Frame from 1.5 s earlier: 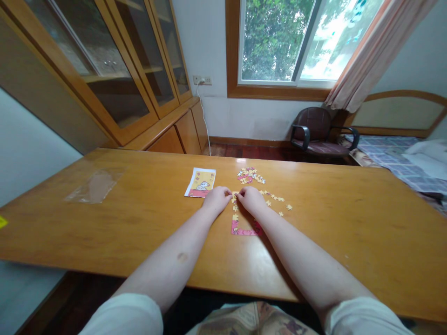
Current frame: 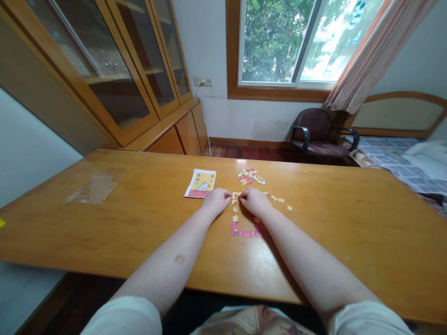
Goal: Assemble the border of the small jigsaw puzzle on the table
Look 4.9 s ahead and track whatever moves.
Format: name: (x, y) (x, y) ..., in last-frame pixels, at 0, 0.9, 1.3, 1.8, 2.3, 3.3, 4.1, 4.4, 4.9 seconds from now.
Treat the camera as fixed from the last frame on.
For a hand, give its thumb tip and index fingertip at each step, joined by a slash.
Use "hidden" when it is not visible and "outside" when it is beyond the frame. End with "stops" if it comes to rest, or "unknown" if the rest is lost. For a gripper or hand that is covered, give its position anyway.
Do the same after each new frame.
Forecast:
right hand: (241, 198)/(239, 199) (241, 198)/(237, 199) (241, 197)/(238, 199) (240, 199)/(237, 200) (239, 203)/(238, 202) (240, 200)/(240, 201) (238, 202)/(238, 203) (245, 194)/(242, 195) (250, 190)/(249, 194)

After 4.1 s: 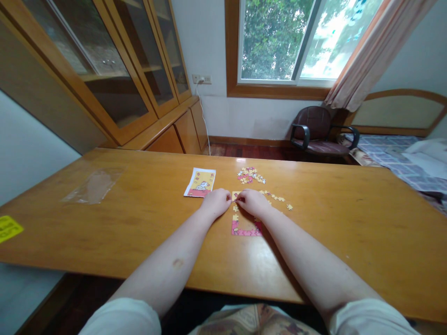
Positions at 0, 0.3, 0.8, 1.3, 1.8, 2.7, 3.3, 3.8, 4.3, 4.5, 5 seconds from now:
left hand: (230, 200)/(230, 202) (230, 198)/(233, 197) (231, 199)/(232, 195) (231, 199)/(234, 195) (233, 199)/(234, 195) (232, 197)/(234, 194) stops
right hand: (237, 201)/(238, 202) (245, 193)/(242, 194) (250, 189)/(249, 193) (245, 193)/(246, 198) (245, 193)/(245, 198) (257, 175)/(254, 178) (287, 193)/(285, 194) (282, 198)/(279, 197) (264, 200)/(264, 201) stops

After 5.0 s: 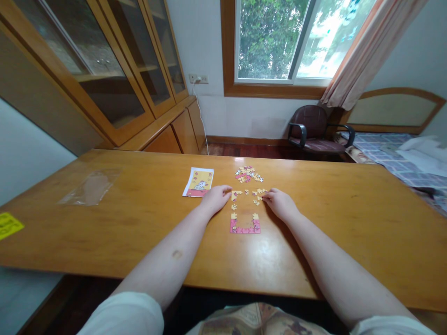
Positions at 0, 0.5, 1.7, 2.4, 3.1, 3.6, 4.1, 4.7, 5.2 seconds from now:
yellow puzzle edge piece: hidden hidden (261, 201) (240, 195) (234, 201) stops
left hand: (230, 194)/(232, 190) (230, 194)/(231, 190) (230, 194)/(231, 191) (234, 206)/(235, 208) (231, 202)/(229, 201) (229, 203)/(231, 201) (230, 203)/(230, 201) (230, 202)/(229, 200) (227, 200)/(231, 201)
right hand: (264, 198)/(262, 200) (264, 198)/(262, 200) (263, 201)/(263, 201) (242, 197)/(241, 197) (237, 202)/(236, 198) (237, 203)/(236, 200) (237, 202)/(236, 201) (240, 202)/(238, 203) (241, 202)/(238, 203)

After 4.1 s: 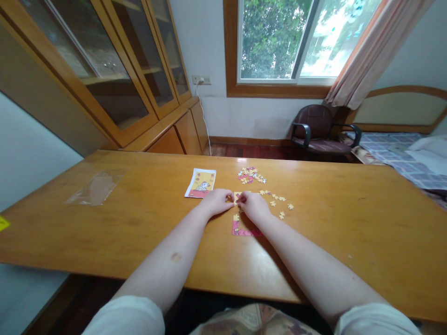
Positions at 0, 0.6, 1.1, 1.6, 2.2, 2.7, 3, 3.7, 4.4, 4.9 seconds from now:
left hand: (233, 204)/(233, 202) (233, 203)/(232, 202) (230, 201)/(233, 202) (228, 202)/(234, 203) (234, 203)/(236, 200) (234, 202)/(236, 199) (235, 204)/(236, 202) (234, 204)/(235, 202) (234, 198)/(235, 198) (234, 227)/(234, 214)
right hand: (240, 204)/(239, 202) (243, 203)/(241, 204) (244, 204)/(240, 204) (244, 204)/(240, 205) (244, 211)/(244, 211) (242, 208)/(242, 210) (239, 208)/(240, 208) (243, 205)/(242, 207) (259, 195)/(260, 194) (263, 238)/(261, 218)

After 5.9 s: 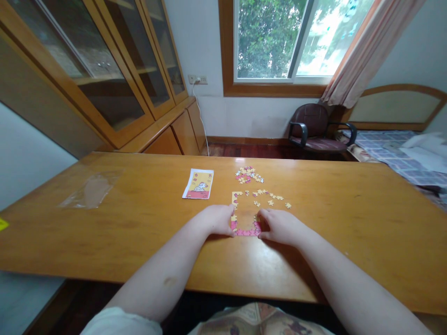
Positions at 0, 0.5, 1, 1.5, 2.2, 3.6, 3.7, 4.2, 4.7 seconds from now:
left hand: (234, 238)/(232, 217) (234, 238)/(232, 217) (234, 239)/(232, 217) (230, 198)/(230, 195) (235, 203)/(234, 193) (235, 204)/(233, 193) stops
right hand: (262, 237)/(261, 222) (261, 237)/(260, 222) (262, 237)/(261, 223) (259, 221)/(261, 212) (238, 210)/(242, 194) (238, 216)/(238, 196) stops

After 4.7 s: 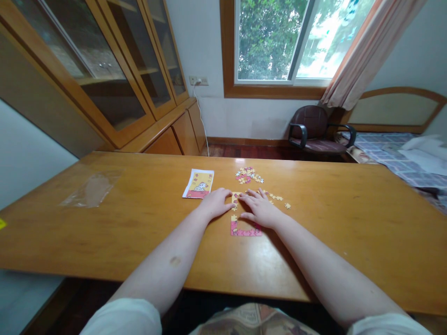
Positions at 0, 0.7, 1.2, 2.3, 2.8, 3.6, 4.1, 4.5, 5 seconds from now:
left hand: (234, 205)/(232, 196) (234, 204)/(233, 194) (235, 202)/(233, 195) (235, 202)/(235, 193) (234, 199)/(235, 192) (243, 209)/(245, 203) (241, 208)/(245, 202) (243, 208)/(246, 203) (244, 207)/(245, 206)
right hand: (240, 216)/(238, 198) (240, 214)/(239, 196) (243, 210)/(242, 195) (258, 200)/(255, 194) (252, 211)/(248, 201) (254, 205)/(250, 205) (257, 203)/(253, 203) (261, 201)/(259, 203) (259, 202)/(256, 199)

